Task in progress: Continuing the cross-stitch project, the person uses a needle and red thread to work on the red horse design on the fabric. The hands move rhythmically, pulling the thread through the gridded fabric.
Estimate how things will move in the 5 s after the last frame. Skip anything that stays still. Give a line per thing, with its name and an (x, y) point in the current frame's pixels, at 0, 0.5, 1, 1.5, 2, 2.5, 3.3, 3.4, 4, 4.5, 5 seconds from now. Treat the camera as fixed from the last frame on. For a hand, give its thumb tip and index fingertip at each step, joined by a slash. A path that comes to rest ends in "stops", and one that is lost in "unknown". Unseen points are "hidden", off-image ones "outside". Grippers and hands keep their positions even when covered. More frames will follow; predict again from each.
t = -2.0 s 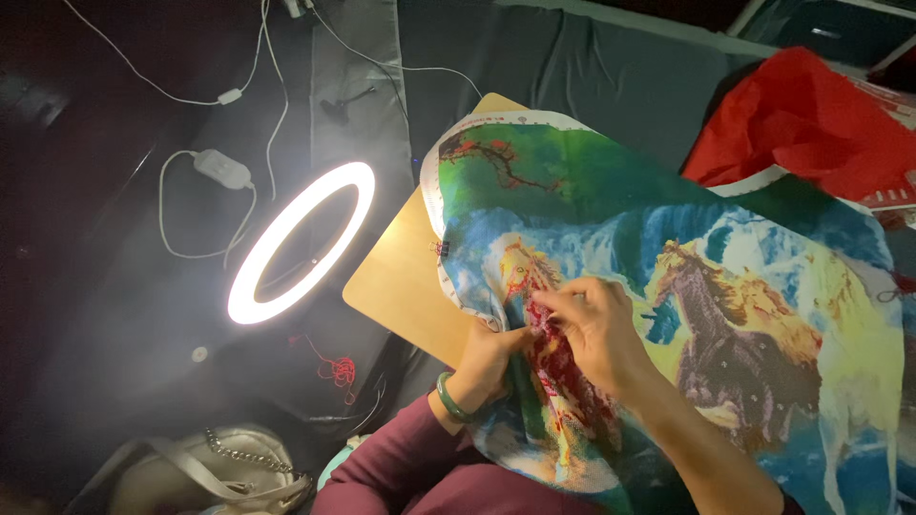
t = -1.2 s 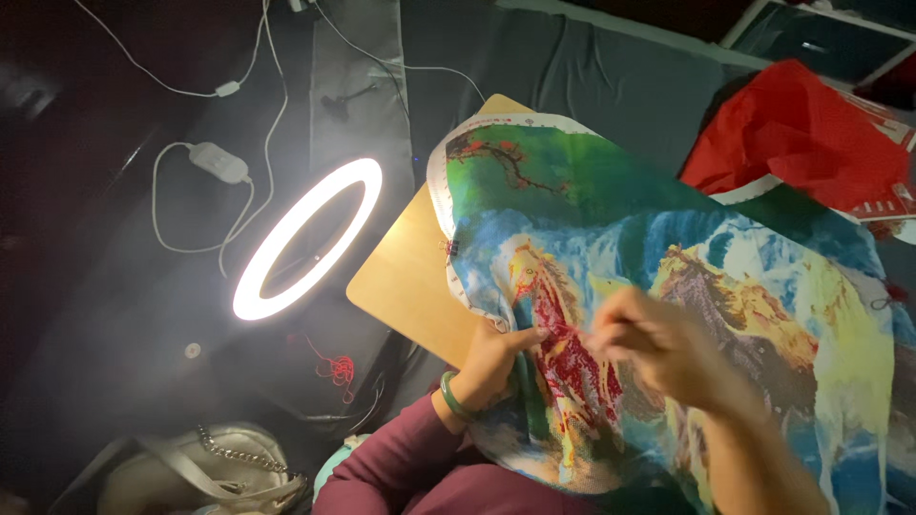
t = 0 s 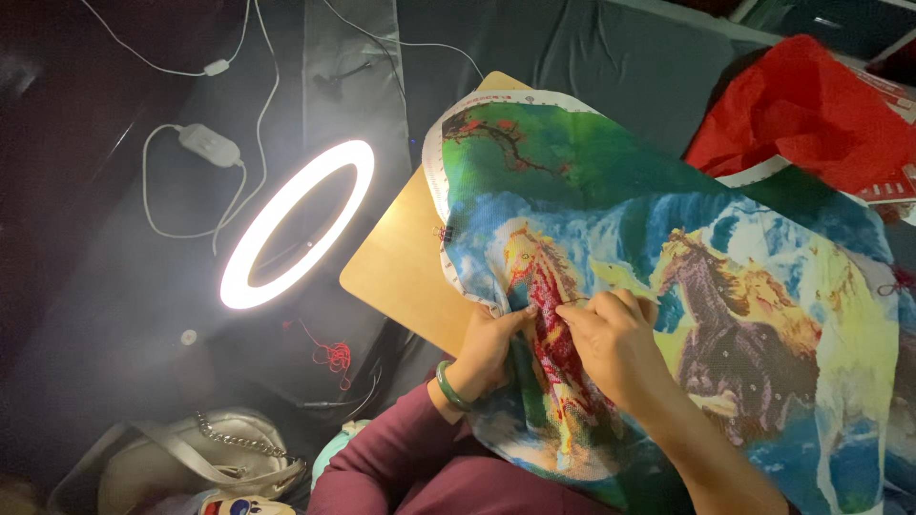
needle with red thread: (555, 310) (554, 309) (556, 319) (546, 328) (543, 321) (546, 319) (552, 320) (553, 320) (547, 314) (557, 306) (545, 311)
left hand: (540, 306)/(522, 314) (538, 312)/(524, 308) (545, 312)/(531, 307) (542, 318)/(534, 293) (535, 302)/(534, 301) (539, 297)/(537, 279) (540, 297)/(538, 277) (539, 297)/(536, 274) (539, 292)/(539, 274) (544, 306)/(530, 318) (560, 295)/(543, 291)
right hand: (577, 320)/(563, 320) (570, 319)/(558, 317) (568, 318)/(565, 321) (544, 340)/(548, 335) (547, 327)/(542, 337) (548, 327)/(550, 327) (556, 322)/(552, 333) (556, 321)/(553, 330) (550, 317)/(568, 325) (569, 302)/(568, 278) (557, 314)/(553, 312)

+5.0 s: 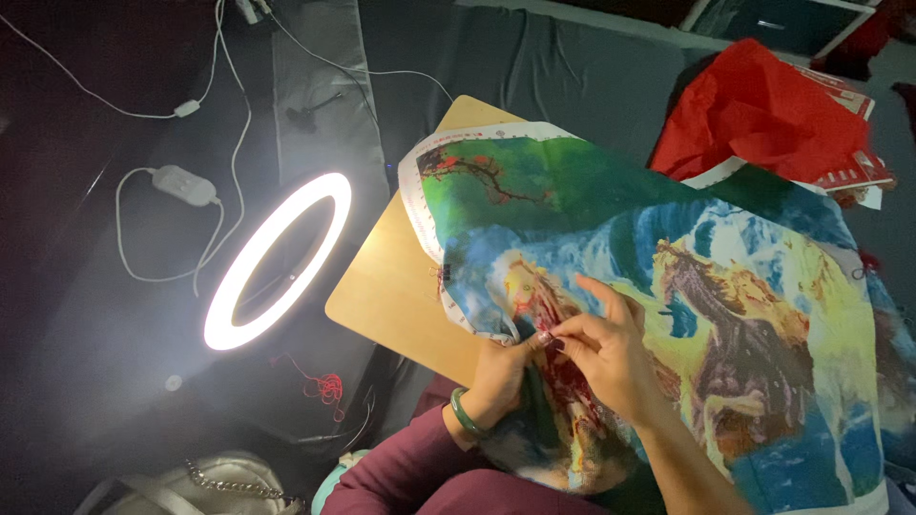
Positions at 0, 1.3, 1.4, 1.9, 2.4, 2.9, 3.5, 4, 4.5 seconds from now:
needle with red thread: (550, 333) (708, 338) (635, 344) (552, 344) (577, 326) (558, 326) stops
left hand: (565, 318)/(547, 315) (538, 328)/(526, 297) (541, 331)/(534, 364) (547, 334)/(528, 345) (547, 330)/(530, 299) (571, 314)/(529, 341) (564, 320)/(538, 338) (560, 319)/(545, 312) (568, 312)/(543, 324)
right hand: (562, 335)/(558, 333) (712, 373)/(722, 327) (637, 354)/(635, 340) (550, 347)/(557, 351) (596, 337)/(581, 323) (580, 334)/(569, 336) (574, 339)/(575, 345) (567, 334)/(573, 347) (577, 333)/(581, 356)

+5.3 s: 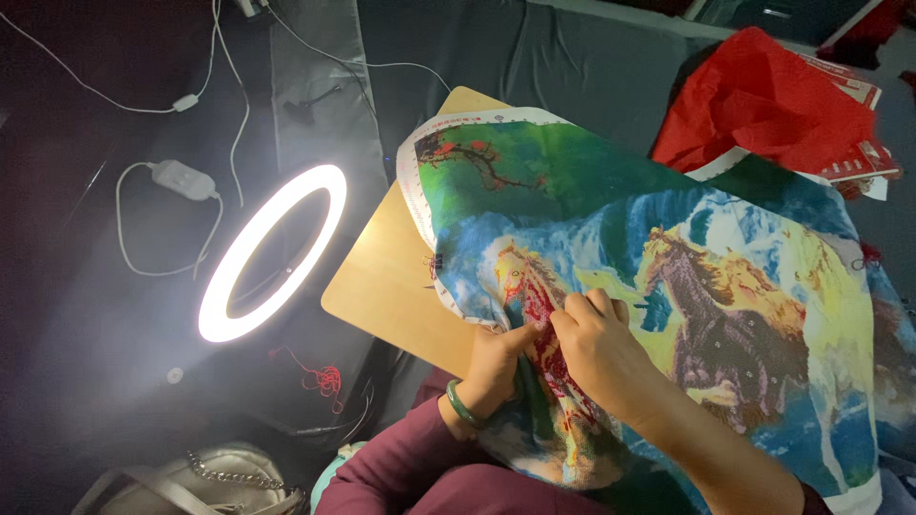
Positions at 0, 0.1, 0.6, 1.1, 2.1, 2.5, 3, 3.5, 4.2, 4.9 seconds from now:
needle with red thread: (550, 316) (550, 316) (549, 315) (550, 314) (556, 316) (554, 311) (541, 327) (647, 323) (582, 324) (555, 319)
left hand: (566, 307)/(541, 339) (564, 308)/(540, 340) (557, 308)/(534, 326) (559, 297)/(532, 326) (541, 309)/(527, 305) (551, 313)/(527, 315) (560, 317)/(536, 330) (535, 324)/(529, 318) (534, 324)/(517, 346) (534, 325)/(526, 330)
right hand: (567, 328)/(568, 343) (567, 327)/(565, 334) (568, 327)/(561, 328) (566, 326)/(562, 334) (575, 313)/(566, 320) (562, 314)/(559, 301) (550, 319)/(550, 328) (669, 332)/(660, 328) (606, 328)/(587, 324) (566, 330)/(561, 328)

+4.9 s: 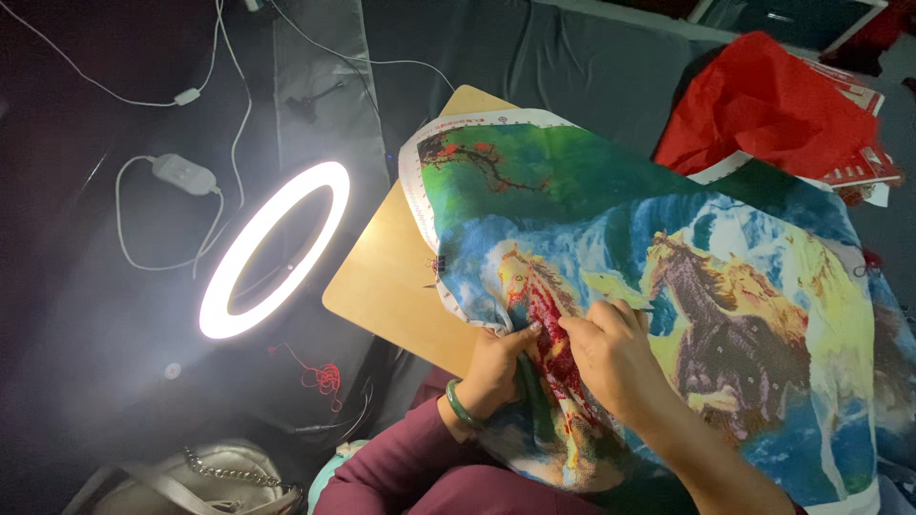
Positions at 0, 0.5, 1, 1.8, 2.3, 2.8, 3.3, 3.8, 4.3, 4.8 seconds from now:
needle with red thread: (558, 322) (558, 319) (558, 319) (557, 319) (556, 331) (559, 350) (553, 338) stops
left hand: (536, 327)/(527, 332) (540, 330)/(528, 327) (539, 331)/(527, 334) (538, 326)/(523, 341) (539, 325)/(523, 345) (543, 328)/(524, 336) (544, 327)/(536, 315) stops
right hand: (569, 334)/(564, 332) (572, 327)/(564, 329) (570, 326)/(566, 326) (569, 325)/(563, 329) (559, 356)/(553, 350) (570, 357)/(559, 358) (559, 343)/(554, 350) stops

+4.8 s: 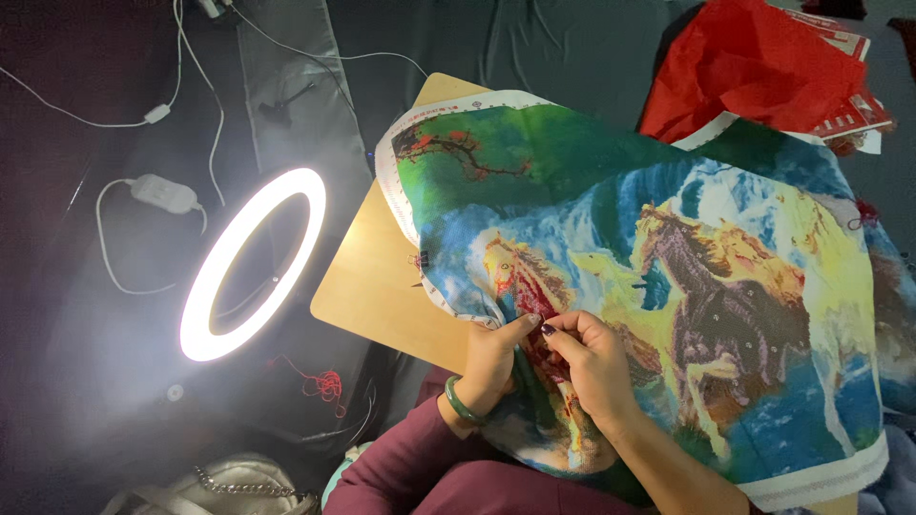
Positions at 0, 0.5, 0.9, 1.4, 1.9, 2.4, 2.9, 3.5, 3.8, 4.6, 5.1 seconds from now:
needle with red thread: (542, 325) (542, 324) (541, 322) (541, 323) (540, 322) (541, 320) (538, 311) (609, 264) (739, 239) (561, 311) (543, 328)
left hand: (533, 313)/(525, 297) (552, 300)/(520, 331) (540, 292)/(525, 297) (524, 309)/(520, 291) (525, 308)/(521, 299) (527, 307)/(525, 303) (532, 300)/(525, 304) (532, 303)/(524, 312) (523, 309)/(516, 282) (543, 287)/(520, 317) (541, 304)/(524, 318)
right hand: (550, 330)/(546, 335) (548, 331)/(542, 333) (531, 326)/(528, 335) (543, 330)/(544, 331) (545, 327)/(542, 329) (544, 323)/(554, 323) (539, 314)/(543, 284) (619, 249)/(600, 275) (763, 236)/(759, 235) (584, 308)/(567, 310) (554, 336)/(550, 336)

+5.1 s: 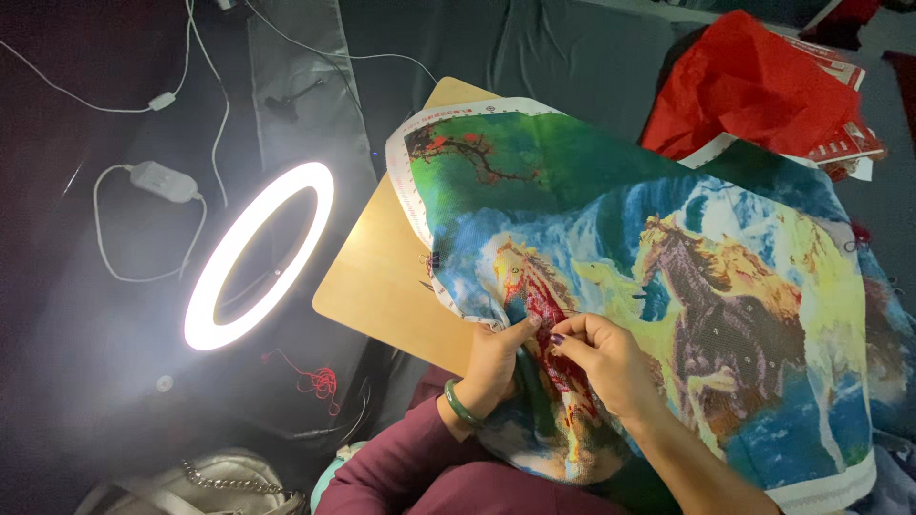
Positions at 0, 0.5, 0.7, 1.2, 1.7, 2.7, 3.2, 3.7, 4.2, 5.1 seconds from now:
needle with red thread: (550, 332) (547, 332) (548, 333) (549, 332) (551, 331) (547, 328) (547, 327) (547, 320) (564, 308) (807, 288)
left hand: (550, 308)/(532, 322) (547, 320)/(537, 314) (553, 311)/(539, 301) (550, 318)/(537, 302) (549, 304)/(537, 301) (531, 315)/(527, 300) (533, 313)/(530, 304) (532, 308)/(530, 291) (538, 311)/(526, 324) (524, 314)/(523, 299)
right hand: (561, 341)/(556, 340) (557, 340)/(552, 335) (556, 342)/(553, 335) (558, 342)/(555, 335) (551, 341)/(548, 340) (557, 338)/(551, 332) (556, 336)/(550, 332) (551, 322)/(575, 326) (569, 307)/(570, 281) (856, 285)/(832, 277)

